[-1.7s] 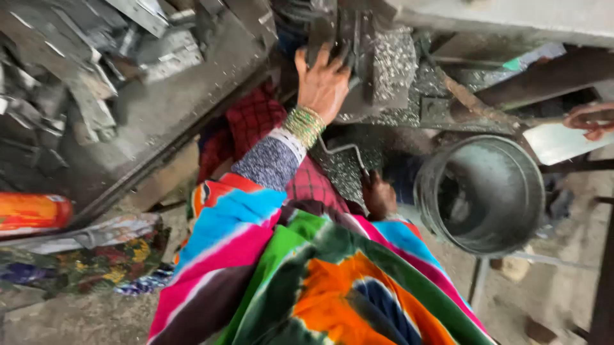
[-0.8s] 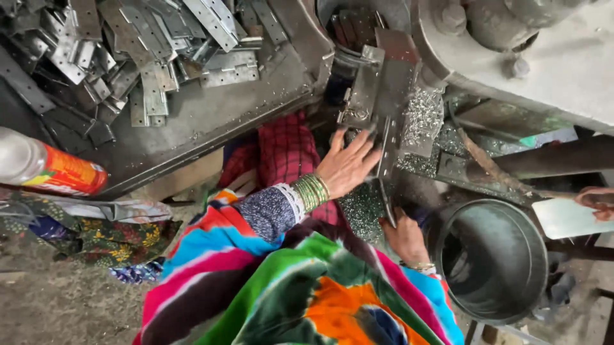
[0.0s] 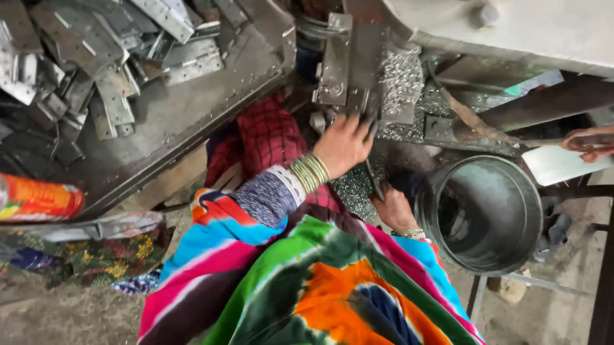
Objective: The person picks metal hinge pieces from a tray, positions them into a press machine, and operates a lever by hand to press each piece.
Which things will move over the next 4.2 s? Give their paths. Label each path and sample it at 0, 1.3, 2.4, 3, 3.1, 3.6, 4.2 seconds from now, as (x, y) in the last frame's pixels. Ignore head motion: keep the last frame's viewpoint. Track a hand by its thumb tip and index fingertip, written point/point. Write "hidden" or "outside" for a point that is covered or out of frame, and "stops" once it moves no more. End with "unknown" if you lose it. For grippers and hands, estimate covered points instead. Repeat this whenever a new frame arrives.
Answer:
bent metal lever handle: (368, 165) (359, 159) (357, 158) (357, 163) (361, 157) stops
steel hinge: (363, 107) (357, 77) (359, 66) (359, 70) (357, 62) (364, 59) (361, 66)
left hand: (362, 145)/(367, 128) (353, 113)/(345, 104) (355, 102)/(350, 94) (355, 98)/(349, 84) (349, 96)/(347, 82) (331, 106)/(337, 91) (159, 17)/(168, 4)

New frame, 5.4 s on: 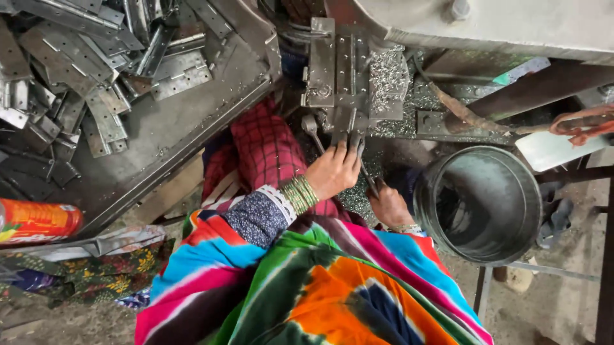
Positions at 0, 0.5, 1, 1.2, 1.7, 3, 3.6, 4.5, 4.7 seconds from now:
steel hinge: (349, 127) (353, 93) (354, 93) (357, 91) (352, 74) (351, 48) (356, 105) (342, 83) (359, 91)
left hand: (352, 165)/(357, 146) (366, 142)/(359, 92) (349, 135)/(346, 101) (347, 133)/(346, 102) (353, 114)/(343, 90) (339, 79)/(342, 62) (342, 139)/(345, 106) (324, 101)/(322, 85) (343, 127)/(349, 109)

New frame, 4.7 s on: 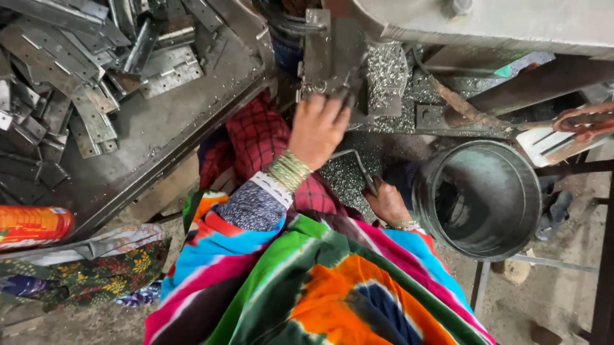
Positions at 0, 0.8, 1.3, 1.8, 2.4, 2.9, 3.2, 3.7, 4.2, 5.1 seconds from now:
steel hinge: (351, 88) (348, 88) (346, 71) (350, 52) (345, 45) (337, 40) (337, 40) (337, 40) (337, 40) hidden
steel hinge: (175, 37) (175, 37) (175, 37) (175, 37) (175, 37) (184, 30) (189, 26) (226, 79) (341, 111) (346, 85)
left hand: (336, 124)/(343, 106) (347, 126)/(339, 101) (338, 103)/(334, 92) (349, 91)/(342, 74) (343, 76)/(344, 55) (185, 53)/(157, 13) (190, 11)/(189, 9) (198, 78)/(194, 55) (341, 160)/(349, 143) (346, 127)/(339, 100)

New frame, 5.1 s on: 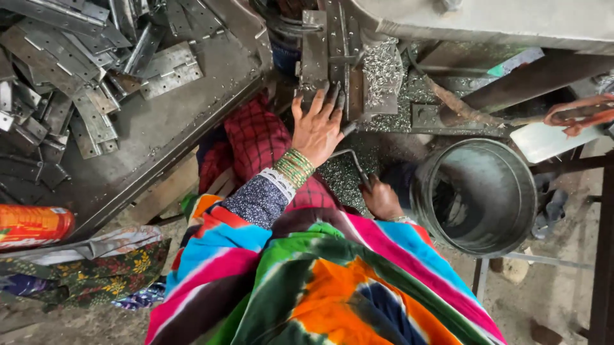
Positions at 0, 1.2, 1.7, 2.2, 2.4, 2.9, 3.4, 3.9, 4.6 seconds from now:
bent metal lever handle: (351, 151) (355, 155) (354, 151) (351, 157) (348, 150) (360, 167) (356, 148) stops
steel hinge: (345, 88) (348, 76) (347, 57) (343, 49) (339, 52) (365, 153) (352, 89) (346, 85) (350, 78)
left hand: (345, 129)/(338, 104) (341, 110)/(340, 87) (342, 92)/(345, 69) (333, 66)/(338, 51) (333, 78)/(334, 63) (341, 157)/(341, 149) (334, 114)/(340, 99) (356, 137)/(359, 96) (340, 118)/(339, 93)

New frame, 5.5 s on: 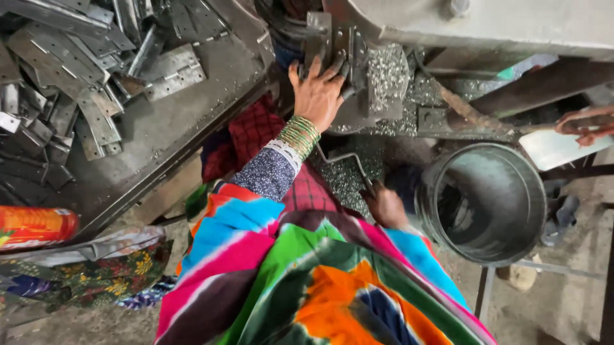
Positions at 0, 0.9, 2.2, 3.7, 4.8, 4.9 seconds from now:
bent metal lever handle: (354, 155) (360, 151) (354, 140) (356, 139) (363, 172) (356, 157)
steel hinge: (349, 56) (334, 41) stops
steel hinge: hidden hidden (171, 86) (167, 96) (341, 110) (340, 87)
shiny steel hinge: (174, 74) hidden (191, 96) (189, 100) (180, 106) (180, 106)
brownish steel hinge: hidden hidden (178, 77) (169, 87) (162, 95) (162, 95)
left hand: (349, 87)/(341, 72) (169, 67)/(165, 30) (170, 106)/(165, 94) (181, 122)/(171, 109) (343, 158)/(346, 140) (344, 134)/(343, 123)
right hand: (363, 193)/(372, 183) (365, 189)/(376, 187) (362, 180)/(371, 176) (364, 175)/(374, 172) (367, 195)/(370, 181) (367, 193)/(377, 183)

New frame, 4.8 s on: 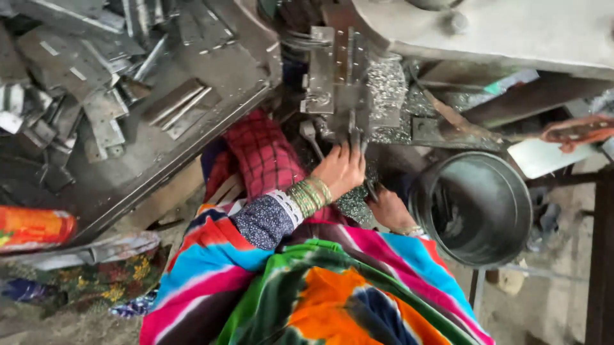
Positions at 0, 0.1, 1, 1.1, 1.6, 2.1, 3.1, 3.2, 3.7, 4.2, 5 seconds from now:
bent metal lever handle: (366, 179) (361, 165) (359, 162) (360, 157) (364, 157) (361, 157) (365, 162) (363, 162) (363, 167) (362, 154) (358, 164)
steel hinge: (351, 117) (350, 95) (358, 98) (357, 89) (362, 76) (356, 66) (384, 141) (382, 127) (356, 105) (359, 94) (358, 83)
left hand: (352, 163)/(355, 146) (352, 141)/(352, 129) (350, 134)/(350, 102) (353, 126)/(349, 98) (361, 108)/(355, 88) (354, 92)/(351, 68) (360, 157)/(361, 148) (368, 140)/(364, 129) (356, 143)/(363, 124) (356, 134)/(352, 103) (353, 116)/(348, 96)

